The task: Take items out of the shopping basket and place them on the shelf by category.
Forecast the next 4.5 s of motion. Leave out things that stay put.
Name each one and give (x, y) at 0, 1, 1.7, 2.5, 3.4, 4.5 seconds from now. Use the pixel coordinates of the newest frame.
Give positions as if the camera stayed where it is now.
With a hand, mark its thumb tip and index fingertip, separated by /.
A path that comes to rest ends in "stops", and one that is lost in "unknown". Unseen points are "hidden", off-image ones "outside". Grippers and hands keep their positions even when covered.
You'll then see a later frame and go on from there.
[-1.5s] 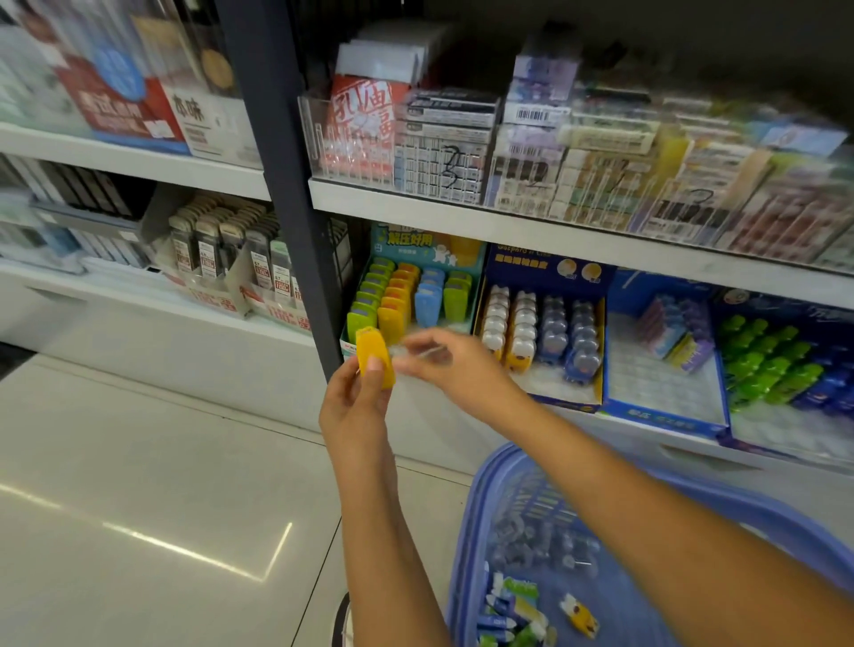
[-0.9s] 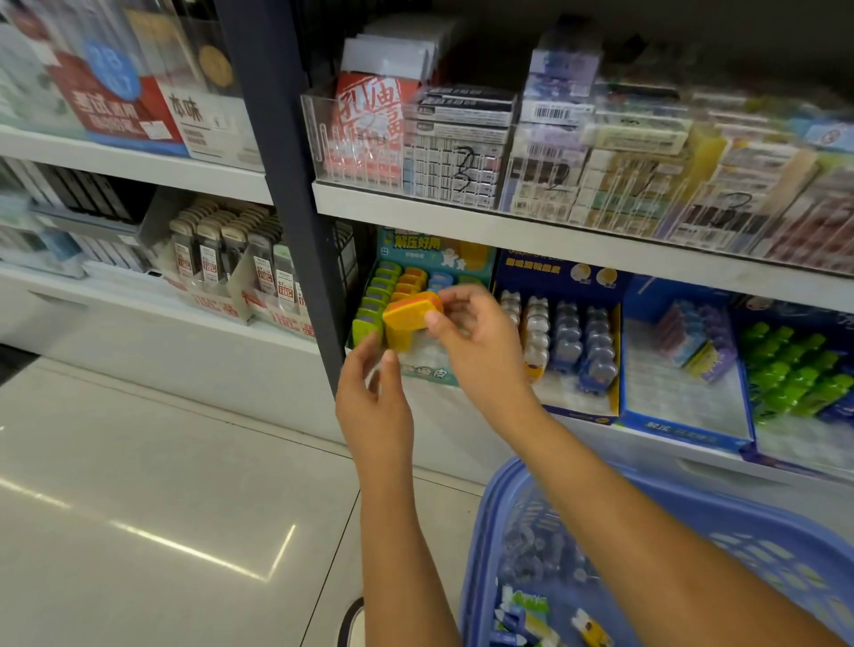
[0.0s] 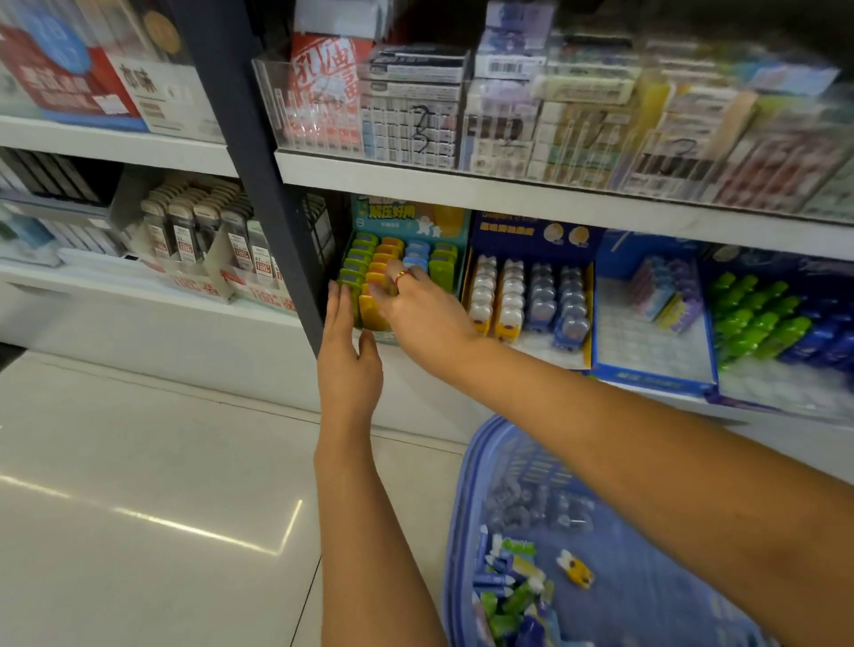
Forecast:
purple and yellow eraser: hidden hidden (663, 510) (726, 313) (678, 319) (678, 319)
purple and yellow eraser: hidden hidden hidden (636, 372) (648, 363) (702, 323)
left hand: (364, 328)/(341, 277) (523, 556)/(513, 554) (566, 547)/(546, 537) (649, 367)/(655, 386) (635, 360)/(658, 361) (671, 393)/(648, 334)
right hand: (398, 309)/(372, 274) (555, 595)/(543, 576) (670, 509)/(668, 495) (743, 309)/(737, 293) (689, 323)/(699, 322) (715, 323)/(715, 311)

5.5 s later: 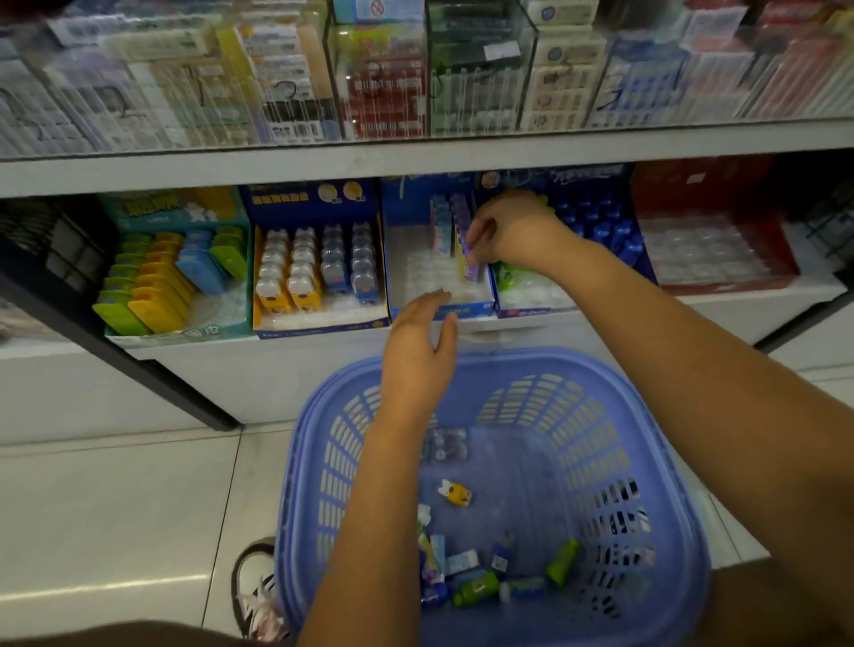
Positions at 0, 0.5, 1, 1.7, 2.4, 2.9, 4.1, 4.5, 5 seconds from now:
light blue and pink eraser: (462, 562) (462, 562) (473, 465) (494, 292) (476, 216) (442, 239) (444, 247) stops
light blue and pink eraser: (438, 551) hidden hidden (417, 321) (430, 319) (428, 313) (447, 244) (447, 256) (447, 257)
left hand: (452, 313)/(446, 291) (430, 534)/(429, 534) (447, 543)/(439, 535) (432, 314)/(434, 308) (407, 287)/(447, 300) (421, 293)/(452, 287) (460, 318)/(431, 278) (459, 319)/(432, 278) (461, 459)/(457, 457)
right hand: (467, 259)/(470, 246) (480, 520)/(480, 515) (474, 544)/(473, 536) (504, 288)/(506, 274) (486, 212)/(489, 204) (442, 232)/(443, 221) (451, 231)/(446, 221) (450, 235)/(454, 221) (486, 454)/(482, 442)

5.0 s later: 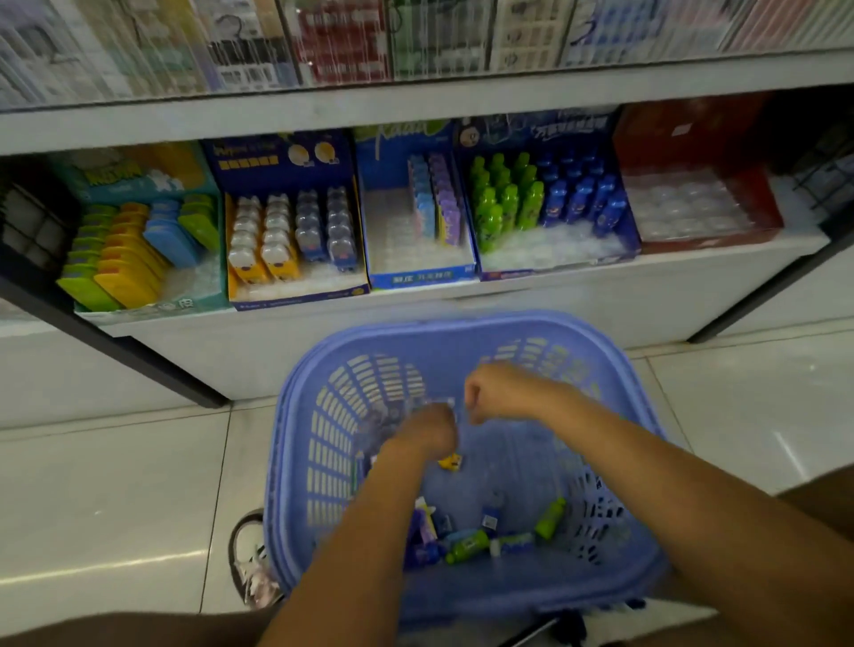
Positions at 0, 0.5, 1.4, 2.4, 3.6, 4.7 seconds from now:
blue eraser with clear cap: (491, 514) (491, 482) (491, 431) (374, 242) (305, 257) (311, 259)
blue eraser with clear cap: hidden hidden hidden (306, 306) (270, 288) (343, 270)
left hand: (449, 424)/(445, 423) (445, 524)/(442, 520) (436, 519)/(430, 509) (297, 273)/(313, 286) (262, 281)/(266, 271) (345, 304)/(329, 273)
right hand: (472, 417)/(468, 407) (496, 502)/(490, 497) (487, 443)/(480, 425) (377, 232)/(366, 224) (300, 248)/(295, 224) (344, 259)/(345, 252)

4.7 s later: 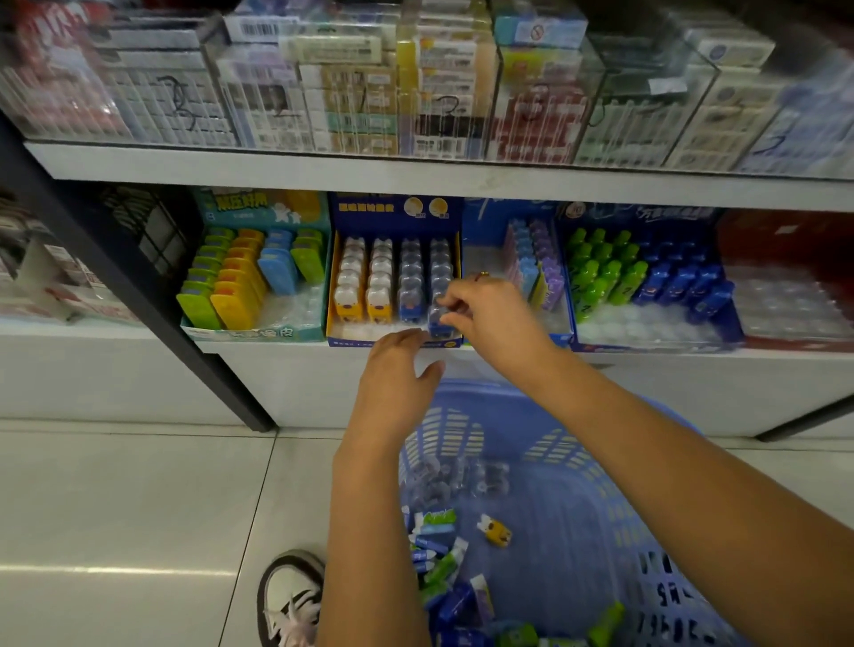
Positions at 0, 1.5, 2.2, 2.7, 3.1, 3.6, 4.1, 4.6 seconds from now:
green bottle-shaped eraser: (606, 623) (606, 623) (563, 478) (571, 361) (627, 299) (608, 299) stops
green bottle-shaped eraser: (518, 636) (533, 558) (512, 463) (512, 386) (525, 379) (554, 365) (592, 334) (609, 332)
left hand: (439, 355)/(423, 321) (539, 566)/(523, 557) (532, 459)/(532, 470) (547, 379)/(553, 379) (527, 328)/(551, 357) (547, 349)/(584, 345) (591, 346)/(593, 316) (613, 350)/(601, 322)
right hand: (445, 312)/(445, 303) (585, 599)/(581, 594) (570, 489)/(556, 468) (587, 366)/(570, 336) (640, 294)/(642, 274) (614, 298)/(611, 276) (599, 306)/(598, 304) (622, 321)/(617, 304)

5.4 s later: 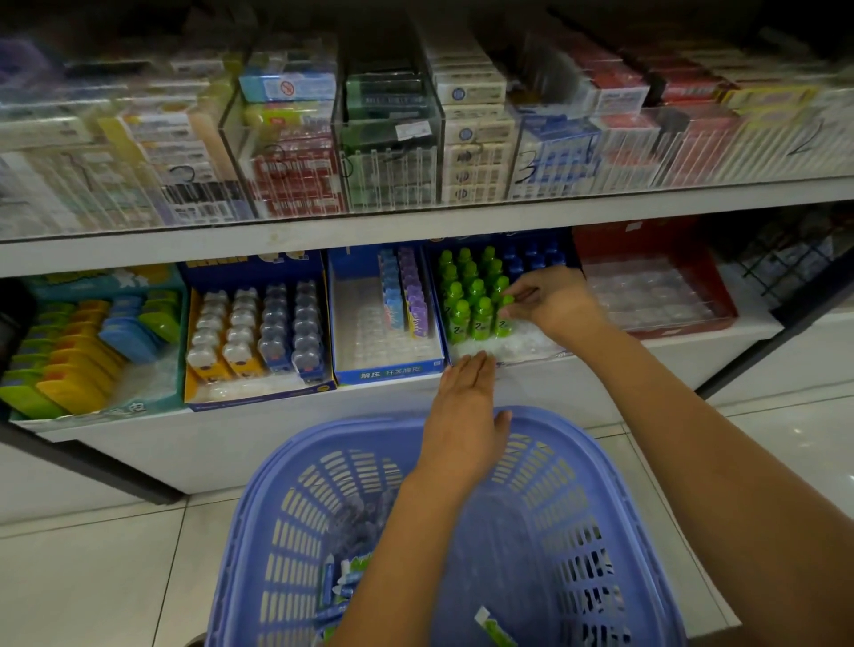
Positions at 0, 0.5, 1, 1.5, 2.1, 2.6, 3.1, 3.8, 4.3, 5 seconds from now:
green and blue eraser: (495, 628) (495, 628) (495, 628) (457, 571) (401, 402) (315, 301) (378, 292) (361, 260) (368, 267) (366, 269)
green and blue eraser: hidden hidden hidden hidden (349, 424) (232, 384) (286, 371) (323, 370) (321, 368) (346, 354)
left hand: (507, 400)/(489, 343) (449, 459)/(450, 461) (372, 592)/(361, 594) (380, 588)/(376, 586) (348, 399)/(357, 421) (234, 382)/(237, 372) (283, 370)/(289, 368) (323, 370)/(328, 359) (327, 367)/(325, 352) (358, 347)/(358, 358)
right hand: (498, 316)/(501, 298) (463, 410)/(480, 388) (488, 626)/(490, 585) (450, 565)/(460, 579) (397, 382)/(383, 389) (329, 307)/(321, 295) (388, 279)/(388, 267) (358, 242)/(373, 238) (369, 255)/(370, 254) (322, 346)/(337, 332)

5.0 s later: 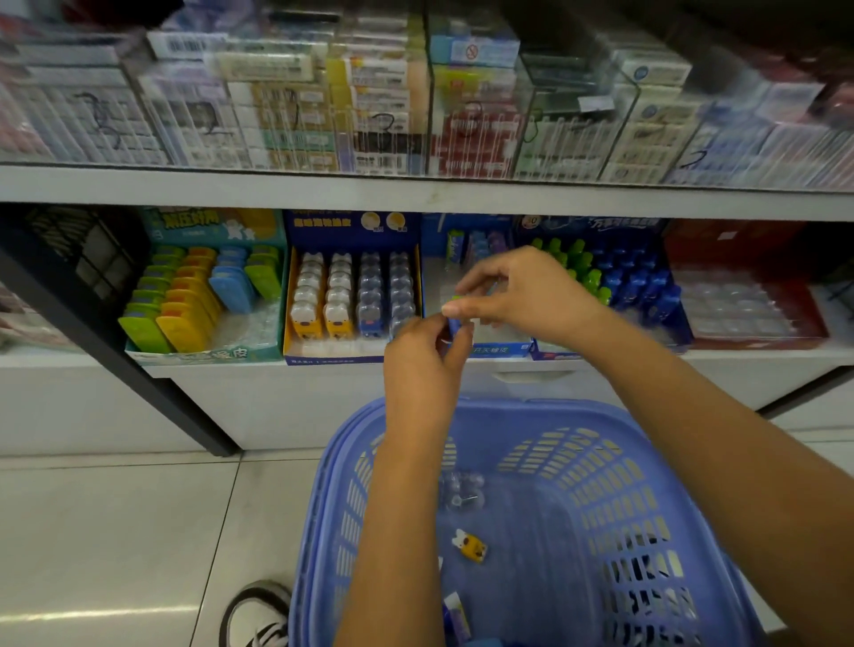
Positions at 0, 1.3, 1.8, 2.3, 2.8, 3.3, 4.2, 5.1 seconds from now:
green and blue eraser: (452, 324) (437, 247) stops
yellow eraser with clear cap: (470, 546) (470, 546) (470, 546) (470, 546) (526, 572) (525, 498) (304, 330) (300, 338)
purple and yellow eraser: (456, 616) (456, 616) (456, 616) (456, 616) (460, 620) (399, 557) (242, 392) (382, 330)
left hand: (464, 319)/(459, 330) (494, 364)/(468, 314) (473, 358)/(474, 368) (435, 607)/(426, 590) (466, 597)/(449, 580) (485, 526)/(468, 524) (221, 370)/(268, 361) (369, 315)/(394, 304)
right hand: (440, 311)/(449, 301) (435, 234)/(429, 230) (474, 283)/(486, 300) (473, 550)/(465, 523) (507, 574)/(517, 565) (508, 488)/(500, 485) (301, 321)/(302, 309) (406, 347)/(392, 355)

